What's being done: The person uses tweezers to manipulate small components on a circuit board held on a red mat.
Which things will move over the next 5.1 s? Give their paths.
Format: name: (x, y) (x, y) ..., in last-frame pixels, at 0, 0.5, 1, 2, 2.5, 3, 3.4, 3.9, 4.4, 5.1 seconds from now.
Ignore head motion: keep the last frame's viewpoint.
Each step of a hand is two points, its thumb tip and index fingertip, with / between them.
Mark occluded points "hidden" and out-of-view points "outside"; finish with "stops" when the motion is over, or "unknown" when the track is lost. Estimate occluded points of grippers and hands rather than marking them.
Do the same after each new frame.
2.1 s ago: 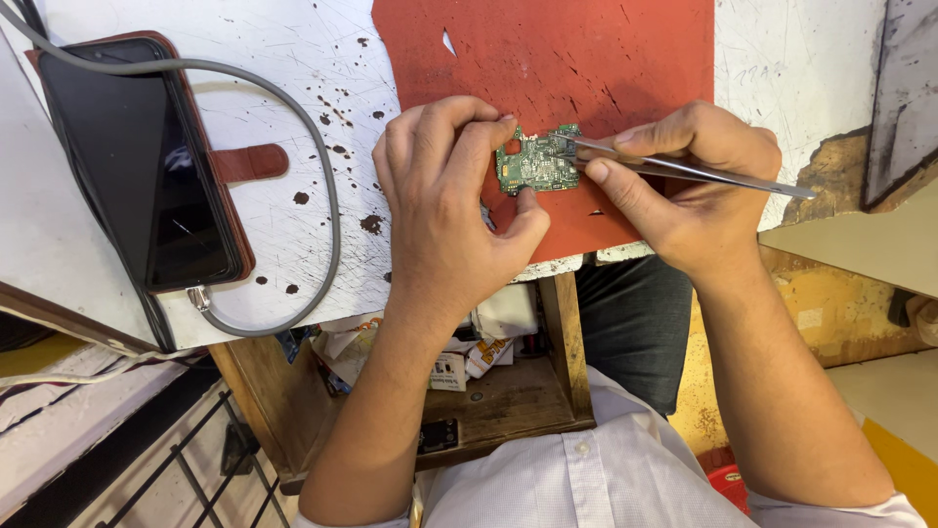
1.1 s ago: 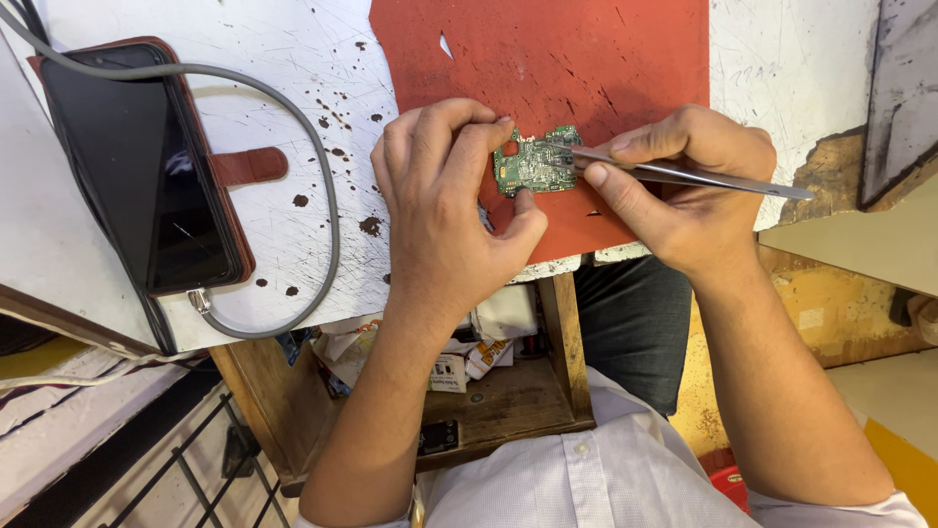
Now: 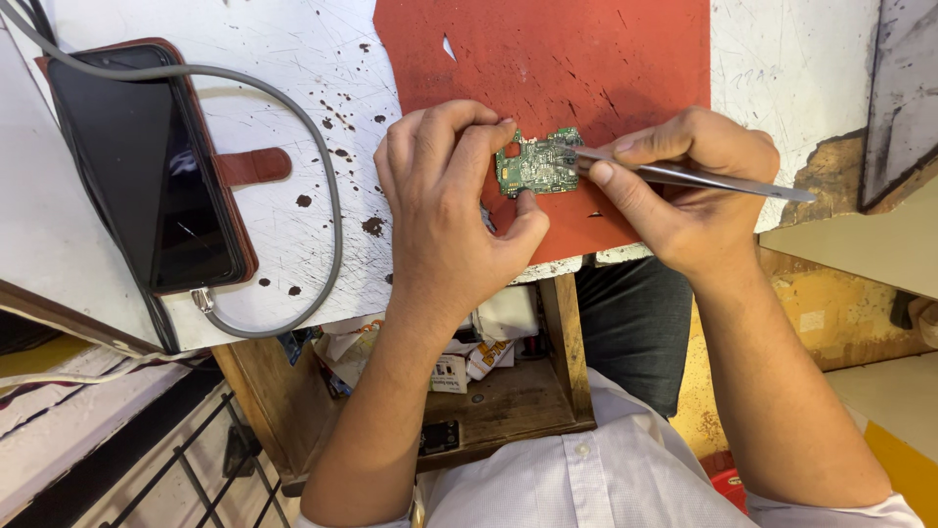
metal tweezers: (682, 175) (681, 174) (680, 172) (710, 158) (681, 182) (667, 214) (664, 208) (659, 208) stops
left hand: (526, 198)/(509, 137) (524, 198)/(507, 134) (526, 197)/(510, 135) (526, 196)/(509, 135) (561, 194)/(496, 160) (542, 184)/(508, 165) unknown
right hand: (598, 160)/(632, 169) (598, 156)/(629, 166) (597, 155)/(628, 161) (634, 152)/(670, 145) (614, 165)/(652, 155) (594, 187)/(630, 181) (596, 182)/(625, 179) (594, 186)/(623, 181) stops

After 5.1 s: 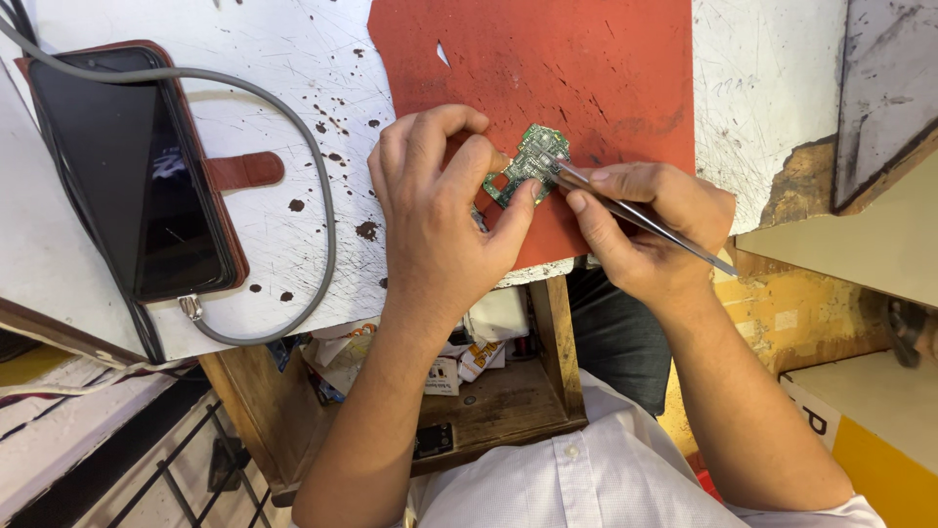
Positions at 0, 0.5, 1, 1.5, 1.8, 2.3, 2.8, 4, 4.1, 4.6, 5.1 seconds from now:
metal tweezers: (642, 219) (643, 220) (647, 218) (643, 219) (645, 219) (642, 214) (642, 221) (640, 216) (645, 214) (662, 185) (675, 181)
left hand: (530, 191)/(498, 175) (532, 190)/(500, 175) (533, 190)/(498, 175) (532, 190)/(500, 175) (534, 189)/(500, 178) (531, 190)/(500, 175) (533, 190)/(499, 178) (531, 189)/(497, 174) (532, 189)/(504, 163) (513, 205)/(514, 151) (496, 200)/(529, 157)
right hand: (578, 194)/(607, 187) (575, 197)/(605, 193) (579, 194)/(607, 186) (579, 195)/(607, 190) (580, 198)/(608, 193) (584, 191)/(610, 187) (580, 199)/(606, 198) (575, 197)/(603, 193) (582, 195)/(610, 188) (605, 172)/(627, 170) (611, 167)/(632, 170)

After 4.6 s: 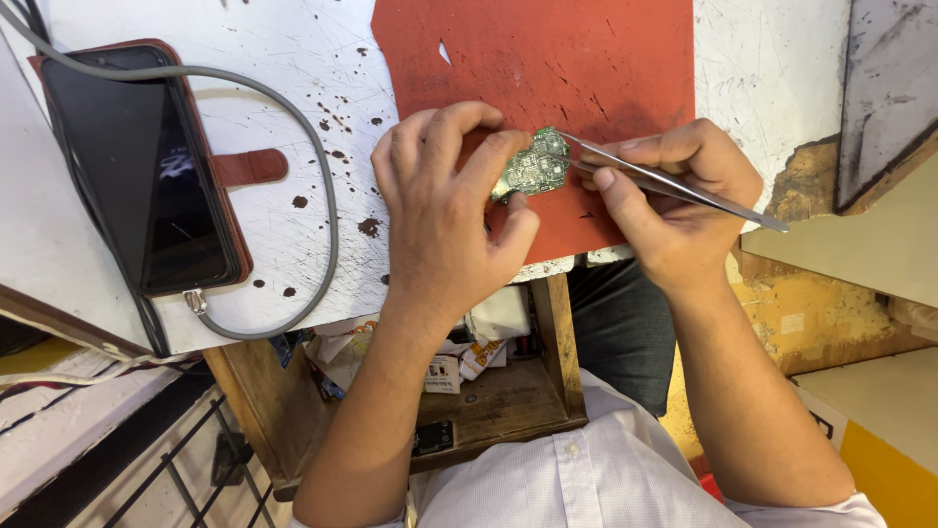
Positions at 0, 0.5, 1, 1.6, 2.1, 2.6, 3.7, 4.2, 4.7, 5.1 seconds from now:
right hand: (611, 169)/(634, 167) (618, 164)/(639, 167) (596, 168)/(624, 165) (590, 172)/(622, 171) (592, 172)/(622, 172) (589, 171)/(621, 173) (590, 173)/(620, 175) (592, 172)/(622, 175) (592, 169)/(623, 175) (597, 164)/(622, 174)

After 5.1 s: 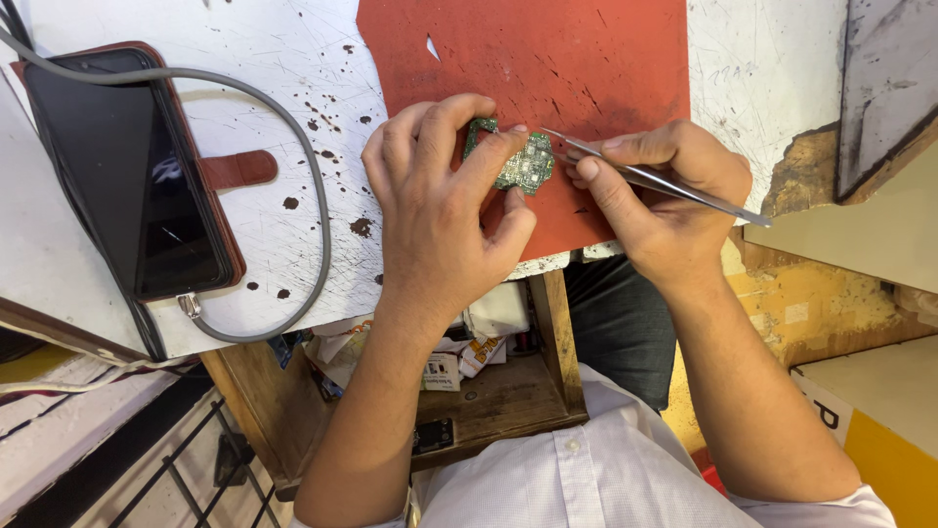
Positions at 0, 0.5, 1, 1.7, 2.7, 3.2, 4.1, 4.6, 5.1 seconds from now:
left hand: (513, 200)/(517, 142) (518, 199)/(514, 143) (540, 196)/(517, 147) stops

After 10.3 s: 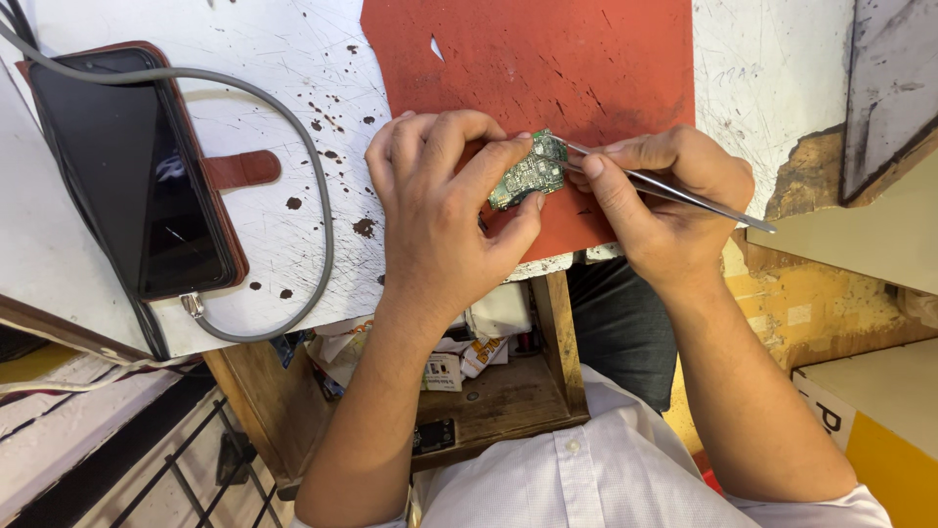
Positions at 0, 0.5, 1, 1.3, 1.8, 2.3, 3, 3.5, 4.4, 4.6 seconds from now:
metal tweezers: (660, 185) (656, 187) (663, 187) (665, 186) (678, 167) (671, 175) (650, 184) (652, 184) (640, 190) (641, 189)
left hand: (538, 198)/(525, 152) (539, 197)/(528, 152) (538, 198)/(526, 152) (538, 197)/(526, 151) (535, 198)/(526, 147) (525, 188)/(526, 134) (526, 190)/(521, 114) (523, 187)/(514, 94) (514, 193)/(502, 102) (512, 192)/(504, 103)
right hand: (593, 155)/(615, 178) (592, 157)/(617, 173) (602, 150)/(622, 174) (604, 150)/(625, 176) (599, 168)/(636, 141) (588, 167)/(621, 163) (569, 180)/(604, 170) (565, 175)/(601, 165) (560, 183)/(594, 176) (562, 183)/(596, 174)

